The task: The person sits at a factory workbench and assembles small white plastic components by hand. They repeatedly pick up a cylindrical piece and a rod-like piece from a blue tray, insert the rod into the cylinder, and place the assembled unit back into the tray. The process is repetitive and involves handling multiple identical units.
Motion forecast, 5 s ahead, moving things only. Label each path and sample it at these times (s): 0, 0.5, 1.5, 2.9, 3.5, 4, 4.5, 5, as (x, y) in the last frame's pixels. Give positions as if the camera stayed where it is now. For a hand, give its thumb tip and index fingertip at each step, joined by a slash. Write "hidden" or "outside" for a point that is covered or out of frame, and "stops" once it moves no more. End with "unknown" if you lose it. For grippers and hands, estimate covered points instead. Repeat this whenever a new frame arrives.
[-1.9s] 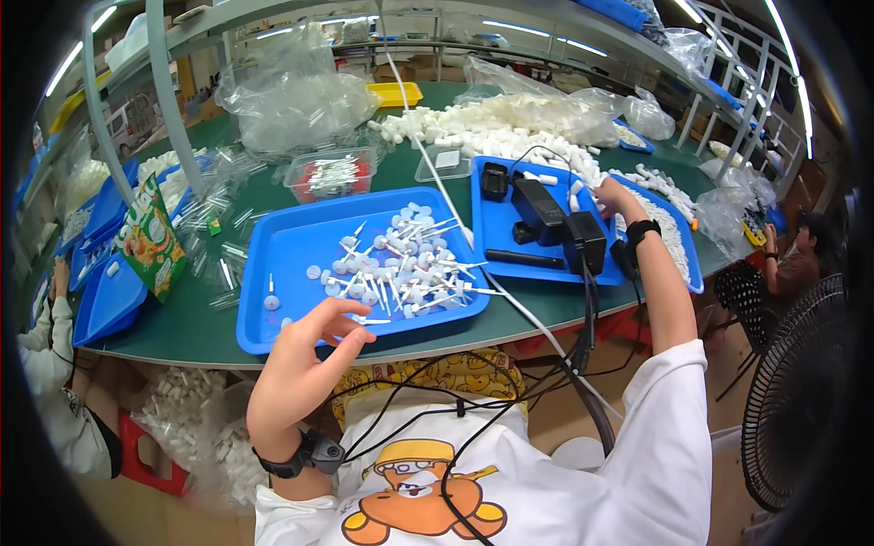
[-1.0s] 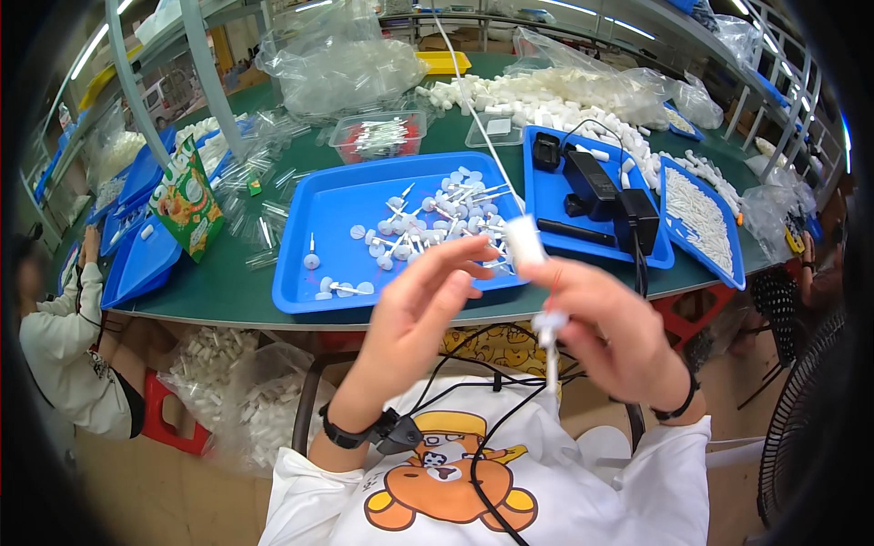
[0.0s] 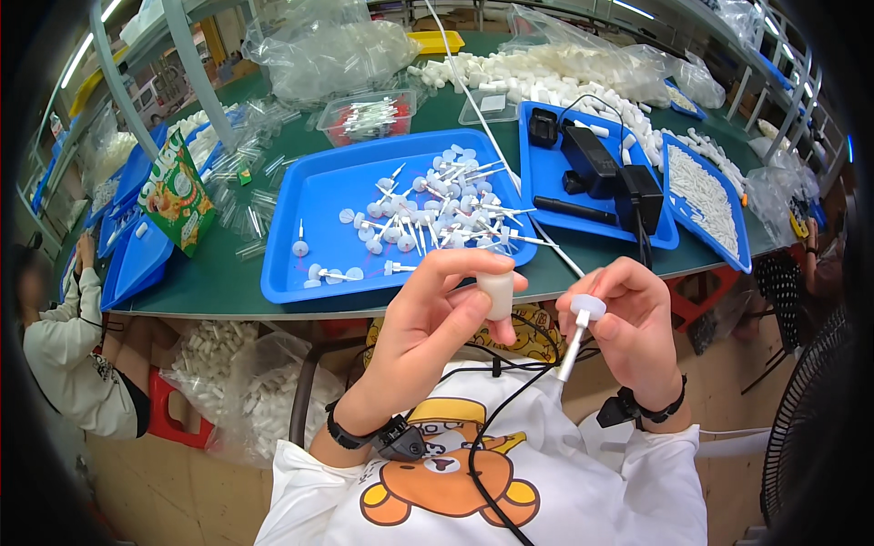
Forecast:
white slotted cylinder: (494, 293) (514, 320) (517, 349) (513, 348) (504, 345) (504, 334) (503, 338) (512, 343)
white rod with round cap: (584, 315) (563, 384) (537, 360) (538, 340) (534, 341) (532, 331) (533, 329) (545, 338)
left hand: (491, 307)/(495, 263) (510, 337)/(512, 279) (507, 350)/(526, 328) (502, 352)/(521, 328) (509, 359)/(505, 331) (513, 350)/(512, 318) (509, 357)/(511, 319) (513, 359)/(505, 327)
right hand: (595, 333)/(590, 294) (566, 402)/(561, 370) (544, 378)/(526, 349) (547, 348)/(532, 321) (544, 351)/(528, 319) (541, 347)/(525, 313) (537, 351)/(522, 307) (532, 357)/(536, 327)

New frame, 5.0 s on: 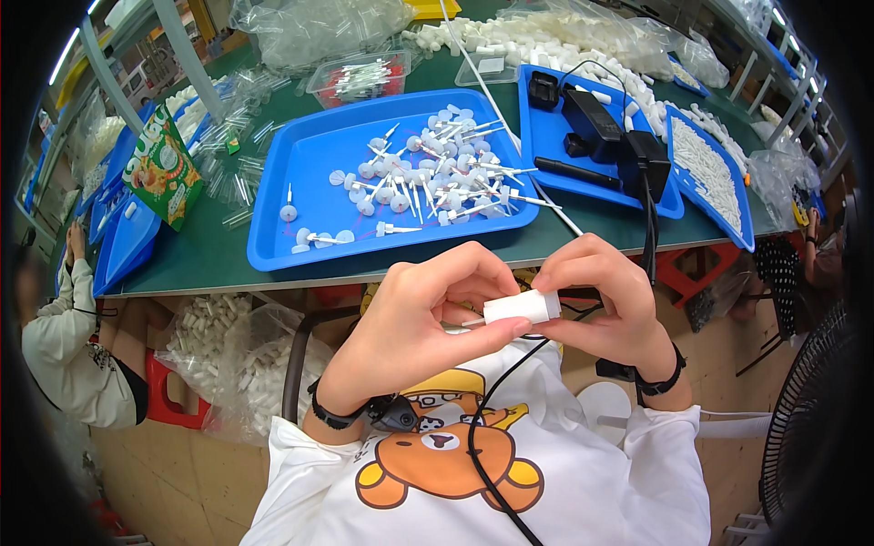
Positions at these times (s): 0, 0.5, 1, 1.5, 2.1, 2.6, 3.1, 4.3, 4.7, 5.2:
white slotted cylinder: (515, 310) (512, 306) (510, 299) (511, 314) (527, 308) (551, 299) (554, 285) (571, 292) (542, 296) (534, 294)
white rod with round cap: (550, 304) (548, 301) (545, 293) (549, 315) (564, 301) (586, 288) (591, 279) (613, 285) (578, 299) (571, 283)
clear plastic tube: (236, 218) (236, 218) (236, 218) (236, 218) (236, 218) (236, 218) (201, 216) (484, 317) (498, 307) (497, 314)
left hand: (516, 327)/(507, 292) (514, 319)/(507, 289) (510, 322)/(503, 287) (505, 338)/(506, 288) (253, 226)/(249, 211) (241, 236)/(231, 216) (212, 220)/(199, 217) (529, 331)/(529, 285) (528, 320)/(523, 278) (530, 329)/(523, 293)
right hand: (536, 326)/(541, 292) (530, 327)/(542, 280) (515, 336)/(519, 282) (516, 346)/(519, 309) (534, 327)/(537, 297) (557, 316)/(562, 286) (559, 307)/(564, 274) (572, 315)/(579, 274) (541, 316)/(548, 278) (540, 308)/(541, 273)

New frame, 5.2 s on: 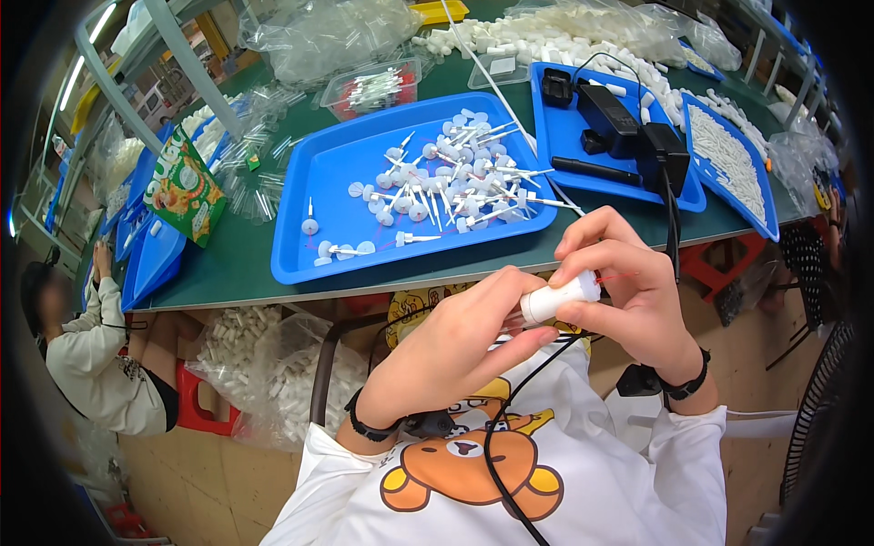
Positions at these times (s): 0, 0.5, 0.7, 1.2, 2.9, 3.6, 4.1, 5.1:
white slotted cylinder: (552, 299) (533, 311) (545, 317) (539, 303) (512, 302) (504, 297) (496, 293) (511, 296)
white rod with round cap: (587, 287) (564, 302) (565, 307) (553, 282) (526, 284) (516, 281) (503, 276) (518, 267)
clear plastic tube: (516, 319) (497, 322) (531, 328) (530, 318) (508, 308) (499, 305) (494, 299) (514, 301)
left hand: (548, 334)/(541, 298) (535, 331)/(546, 307) (532, 321)/(550, 325) (531, 293)/(564, 305) (509, 265)/(543, 281) (505, 255)/(539, 270) (493, 255)/(527, 267) (497, 248)/(551, 271)
right hand: (557, 313)/(557, 277) (545, 327)/(538, 299) (546, 334)/(536, 304) (551, 311)/(556, 268) (539, 297)/(544, 277) (518, 308)/(524, 265) (495, 322)/(512, 266) (569, 259)/(525, 238)

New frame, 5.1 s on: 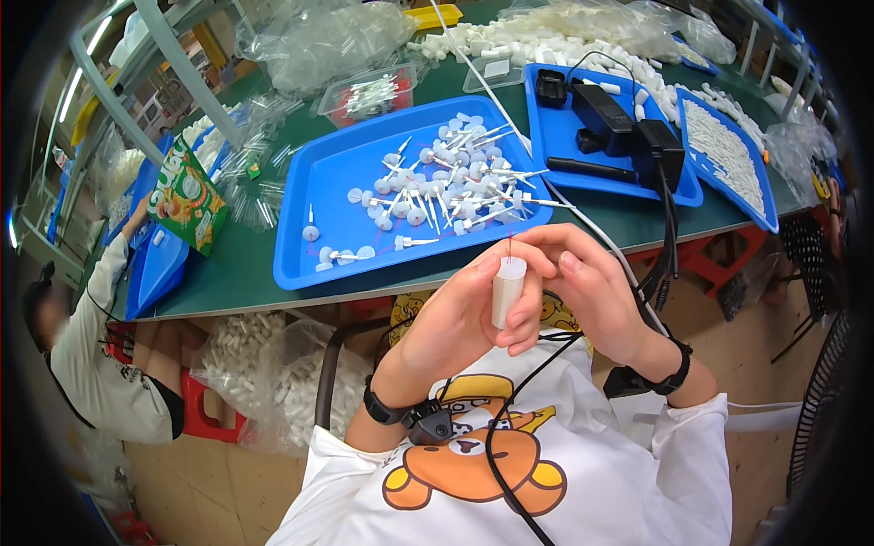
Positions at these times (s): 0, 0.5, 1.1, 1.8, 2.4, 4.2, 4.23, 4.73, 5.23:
white slotted cylinder: (507, 296) (516, 308) (513, 307) (510, 307) (509, 324) (519, 308) (521, 308) (514, 319) (452, 293)
white rod with round cap: (512, 268) (525, 283) (518, 285) (513, 290) (513, 309) (523, 275) (525, 274) (514, 298) (455, 269)
clear plastic tube: (507, 300) (515, 312) (512, 309) (510, 310) (507, 327) (519, 310) (521, 310) (515, 323) (452, 298)
left hand: (491, 249)/(545, 271) (505, 254)/(569, 286) (521, 271)/(563, 282) (513, 268)/(563, 268) (506, 279)/(568, 274) (499, 266)/(560, 265) (500, 268)/(559, 265) (524, 335)/(517, 270) (475, 306)/(420, 260)
right hand: (563, 258)/(520, 239) (537, 288)/(492, 259) (547, 270)/(496, 258) (527, 274)/(476, 276) (523, 274)/(488, 283) (586, 220)/(491, 254) (587, 220)/(493, 256) (585, 230)/(503, 264) (581, 249)/(507, 272)

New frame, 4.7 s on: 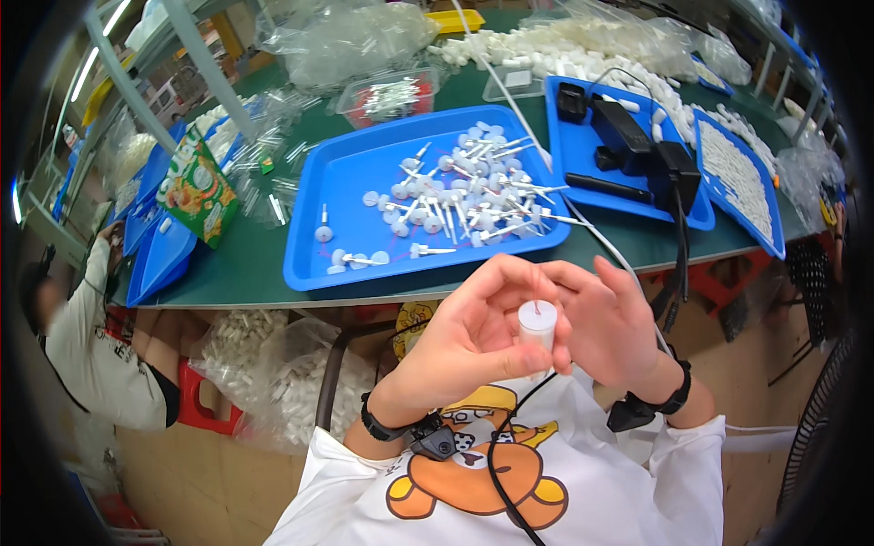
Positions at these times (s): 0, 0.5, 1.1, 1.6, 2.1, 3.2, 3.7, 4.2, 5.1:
white slotted cylinder: (537, 336) (479, 307) (443, 272) (203, 278) hidden hidden hidden hidden hidden
white rod with round cap: (538, 315) (484, 283) (446, 247) (201, 261) hidden hidden hidden hidden hidden
clear plastic tube: (537, 340) (478, 312) (443, 279) (204, 281) hidden hidden hidden hidden hidden
white rod with round cap: (324, 231) (324, 231) (324, 231) (324, 231) (324, 231) (324, 231) (324, 231) (324, 231) (335, 211)
left hand: (547, 353)/(541, 287) (500, 321)/(450, 272) (456, 268)/(420, 241) (210, 262)/(198, 257) (256, 351)/(249, 342) (302, 373)/(311, 386) (283, 241)/(283, 243) (337, 219)/(323, 211) (344, 221)/(335, 209)
right hand: (608, 250)/(524, 278) (603, 269)/(528, 287) (600, 278)/(533, 291) (601, 300)/(539, 295) (583, 335)/(528, 319) (569, 389)/(519, 367) (532, 382)/(512, 367) (405, 139)/(413, 135) (402, 87)/(395, 87)

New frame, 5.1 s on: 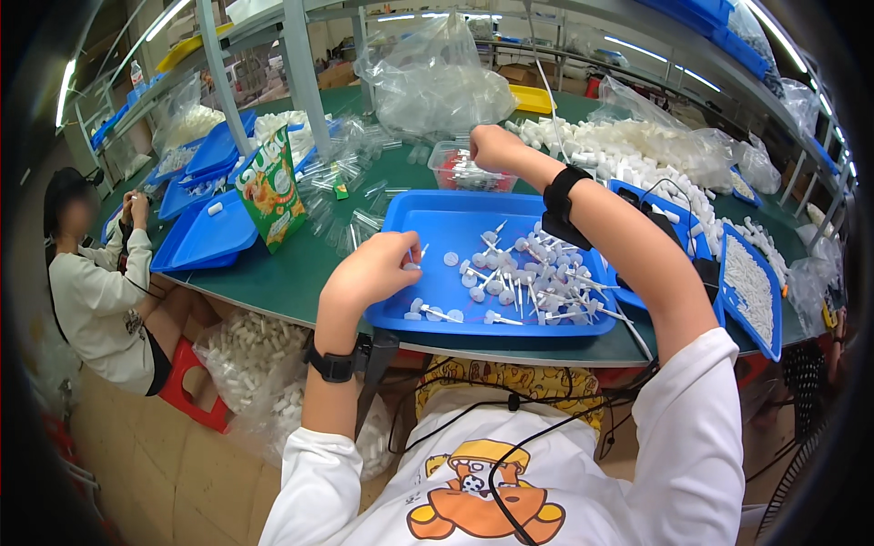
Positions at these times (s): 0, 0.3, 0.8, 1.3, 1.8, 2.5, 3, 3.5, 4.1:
white rod with round cap: (414, 262) (423, 262) (426, 257) (441, 250) (537, 292) (678, 323) (714, 271) (719, 268) (716, 276)
small white rod with red wire: hidden hidden hidden (457, 168) (519, 297) (663, 334) hidden hidden (723, 303)
left hand: (417, 272)/(410, 259) (426, 269)/(423, 257) (424, 264)/(431, 233) (440, 251)/(441, 218) (502, 299)/(491, 218) (546, 359)/(558, 272) (523, 337)/(541, 283) (519, 330)/(538, 287) (564, 328)/(574, 299)
right hand: (485, 161)/(477, 158) (497, 156)/(490, 154) (490, 168)/(481, 168) (477, 174)/(468, 174) (532, 300)/(525, 281) (675, 330)/(675, 312) (718, 265)/(718, 271) (723, 256)/(722, 260) (721, 274)/(707, 264)

